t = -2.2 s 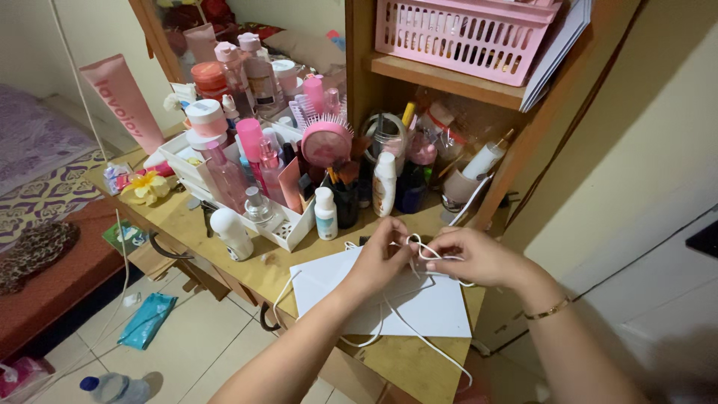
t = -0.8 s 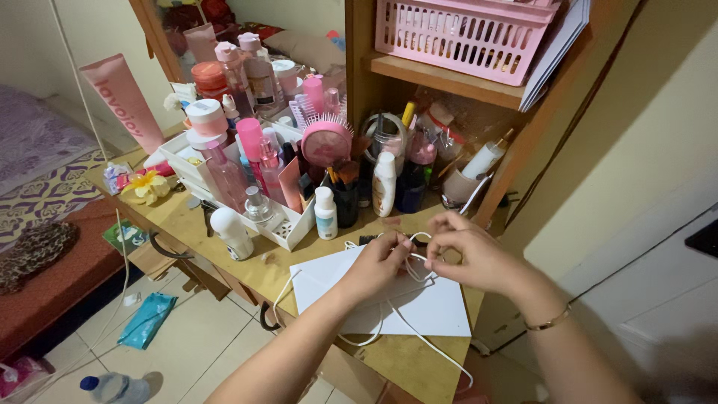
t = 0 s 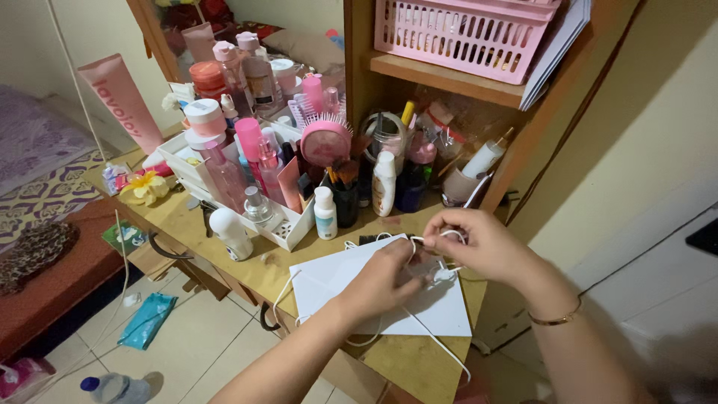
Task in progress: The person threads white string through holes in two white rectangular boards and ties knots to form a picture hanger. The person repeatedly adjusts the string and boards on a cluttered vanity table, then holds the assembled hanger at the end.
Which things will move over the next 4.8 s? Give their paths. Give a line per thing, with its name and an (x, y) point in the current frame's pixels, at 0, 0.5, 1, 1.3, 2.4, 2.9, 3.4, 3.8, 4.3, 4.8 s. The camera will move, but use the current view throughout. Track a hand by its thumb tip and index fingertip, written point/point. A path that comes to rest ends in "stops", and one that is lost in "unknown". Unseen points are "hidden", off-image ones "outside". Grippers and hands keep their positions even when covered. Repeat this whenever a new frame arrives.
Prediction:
knotted white string: (424, 249) (425, 236) (419, 256) (423, 254) (427, 256) (425, 267) (424, 272) (423, 273) (427, 271) (427, 267)
left hand: (423, 280)/(419, 262) (422, 270)/(416, 261) (413, 259)/(416, 250) (422, 264)/(420, 249) (420, 279)/(415, 270) (417, 283)/(413, 271) (417, 283)/(413, 271) (414, 280)/(412, 274) (423, 284)/(410, 277) (422, 285)/(415, 279)
right hand: (428, 243)/(428, 241) (442, 193)/(434, 162) (428, 273)/(431, 270) (419, 274)/(420, 269) (443, 224)/(435, 231) (434, 248)/(435, 253) (446, 256)/(446, 245) (432, 278)/(429, 273) (438, 274)/(433, 270) (436, 248)/(436, 246)

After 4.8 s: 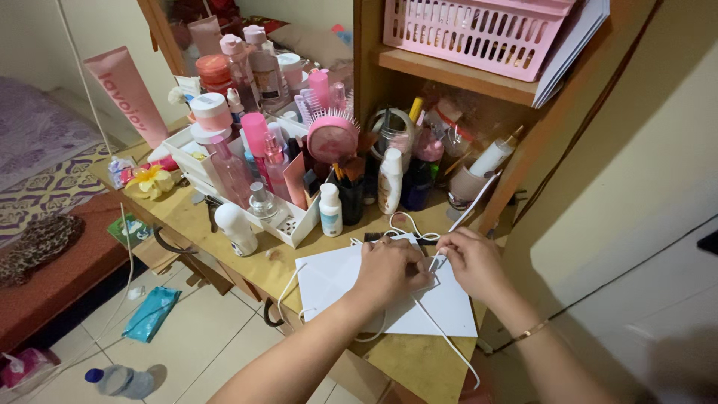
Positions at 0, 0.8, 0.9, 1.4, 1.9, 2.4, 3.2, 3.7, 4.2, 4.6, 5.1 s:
white rectangular board with string threaded through its corners: (365, 277) (363, 278) (363, 278) (362, 278) (362, 278) (364, 279) (368, 248) (403, 243) (401, 244) (427, 246) (428, 252)
knotted white string: (432, 267) (423, 273) (424, 273) (430, 271) (429, 267) (429, 264) (401, 235) (417, 246) (447, 184) (445, 150) (435, 164)
left hand: (427, 285)/(420, 278) (398, 317)/(390, 235) (399, 317)/(391, 239) (426, 289)/(415, 277) (422, 289)/(413, 282) (433, 306)/(402, 229) (354, 163)/(389, 175) (361, 189)/(399, 177) (358, 203)/(367, 161) (313, 203)/(367, 178) (362, 215)/(374, 202)
right hand: (442, 247)/(442, 246) (440, 289)/(428, 282) (441, 285)/(428, 278) (438, 257)/(441, 256) (437, 252)/(438, 249) (455, 252)/(449, 236) (449, 239)/(434, 235) (409, 245)/(420, 239) (449, 179)/(449, 174) (439, 155)/(436, 144) (428, 171)/(421, 160)

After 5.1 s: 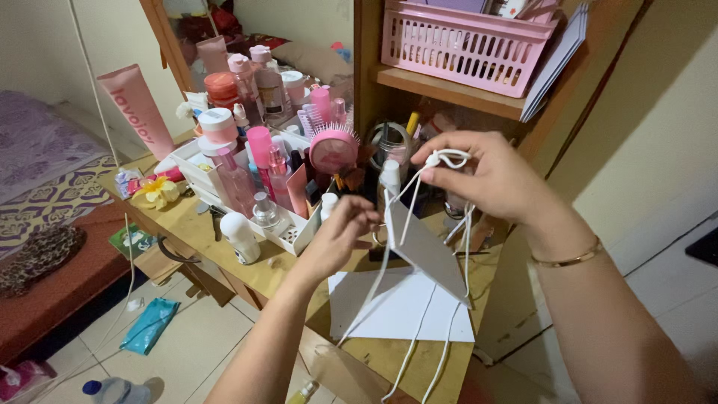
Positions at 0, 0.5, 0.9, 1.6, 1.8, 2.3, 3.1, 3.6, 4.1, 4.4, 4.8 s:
white rectangular board with string threaded through its corners: (424, 251) (422, 264) (421, 265) (419, 275) (419, 275) (414, 275) (415, 268) (396, 228) (390, 228) (399, 244) (396, 252)
knotted white string: (430, 171) (401, 204) (414, 207) (391, 215) (387, 210) (385, 214) (406, 259) (368, 209) (364, 208) (376, 216) (382, 205)
left hand: (361, 220)/(373, 208) (383, 222)/(372, 225) (358, 231)/(365, 218) (396, 227)/(390, 234) (394, 219)/(392, 228) (387, 215)/(382, 218) (405, 309)/(400, 233) (377, 274)/(374, 195) (369, 272)/(367, 198) (385, 270)/(373, 215) (389, 202)/(386, 215)
right hand: (423, 177)/(417, 167) (397, 215)/(392, 210) (410, 219)/(406, 214) (430, 229)/(419, 217) (438, 247)/(430, 238) (453, 318)/(442, 250) (455, 302)/(445, 222) (479, 236)/(459, 228) (459, 287)/(467, 197) (453, 232)/(440, 205) (464, 233)/(441, 229)

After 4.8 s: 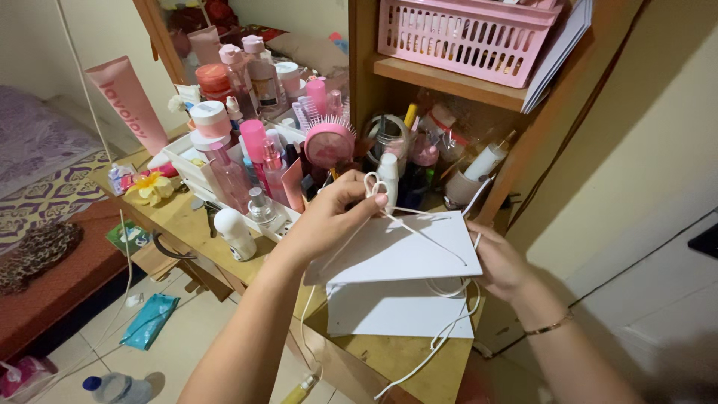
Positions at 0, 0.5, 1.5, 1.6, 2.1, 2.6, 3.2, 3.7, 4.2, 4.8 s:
white rectangular board with string threaded through its corners: (393, 249) (401, 251) (392, 248) (396, 246) (396, 252) (396, 253) (387, 262) (396, 252) (409, 236) (404, 230)
knotted white string: (377, 202) (391, 196) (375, 195) (382, 195) (382, 209) (366, 186) (373, 214) (370, 216) (359, 191) (392, 201)
left hand: (384, 199)/(382, 212) (396, 197)/(383, 201) (375, 178)/(379, 147) (375, 175)/(375, 136) (392, 171)/(403, 138) (361, 150)/(354, 117) (383, 182)/(371, 138) (372, 179)/(365, 156) (344, 162)/(325, 137) (389, 168)/(375, 134)
right hand: (463, 228)/(439, 224) (456, 229)/(441, 232) (457, 282)/(428, 242) (463, 271)/(424, 240) (466, 270)/(438, 256) (472, 241)/(439, 215) (433, 257)/(434, 210) (453, 222)/(441, 196) (473, 200)/(449, 200) (456, 200)/(437, 203)

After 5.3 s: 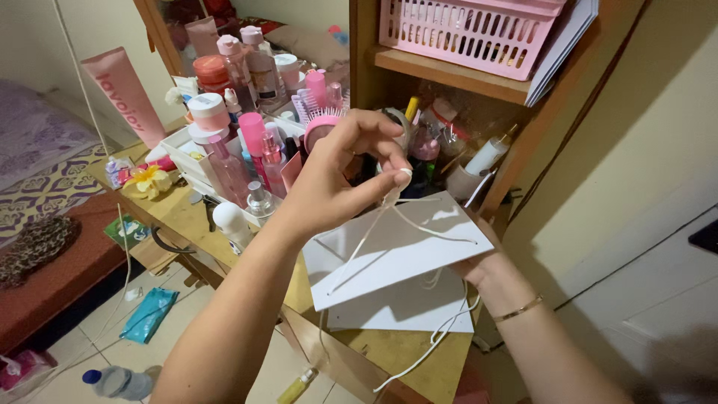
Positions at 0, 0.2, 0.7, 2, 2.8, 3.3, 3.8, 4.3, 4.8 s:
white rectangular board with string threaded through its corners: (393, 247) (393, 247) (393, 250) (395, 250) (399, 261) (396, 249) (369, 265) (359, 278) (361, 277)
knotted white string: (390, 200) (393, 199) (389, 196) (388, 228) (441, 281) (465, 259) (451, 259) (450, 275) (443, 275)
left hand: (400, 177)/(392, 134) (401, 177)/(396, 137) (382, 162)/(373, 124) (398, 203)/(403, 185) (442, 277)/(435, 215) (429, 241)/(438, 197) (393, 222)/(397, 229) (391, 249)/(379, 231) (420, 278)/(410, 261)
right hand: (451, 206)/(435, 209) (445, 211)/(431, 215) (442, 218)/(433, 220) (448, 220)/(436, 216) (457, 229)/(441, 222) (464, 214)/(444, 211) (444, 249)/(433, 251) (443, 281)/(450, 263) (445, 269)/(438, 252)

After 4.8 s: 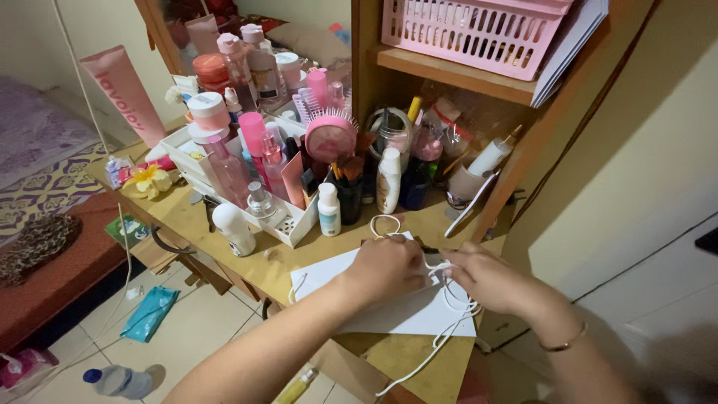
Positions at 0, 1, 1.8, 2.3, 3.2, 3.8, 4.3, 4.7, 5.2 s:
knotted white string: (444, 278) (446, 259) (440, 266) (451, 274) (439, 227) (422, 262) (424, 268) (431, 272) (430, 276)
left hand: (422, 282)/(411, 264) (428, 277)/(426, 270) (430, 281)/(426, 272) (434, 287)/(430, 277) (410, 242)/(412, 244) (411, 274)/(411, 240) (429, 294)/(419, 256) (421, 281)/(422, 268) (420, 275)/(419, 271)
right hand: (446, 272)/(439, 255) (452, 173)/(453, 169) (445, 265)/(449, 265) (450, 245)/(451, 226) (482, 205)/(477, 209) (436, 281)/(435, 277) (432, 287)/(432, 270) (443, 294)/(444, 273) (441, 252)/(441, 249)

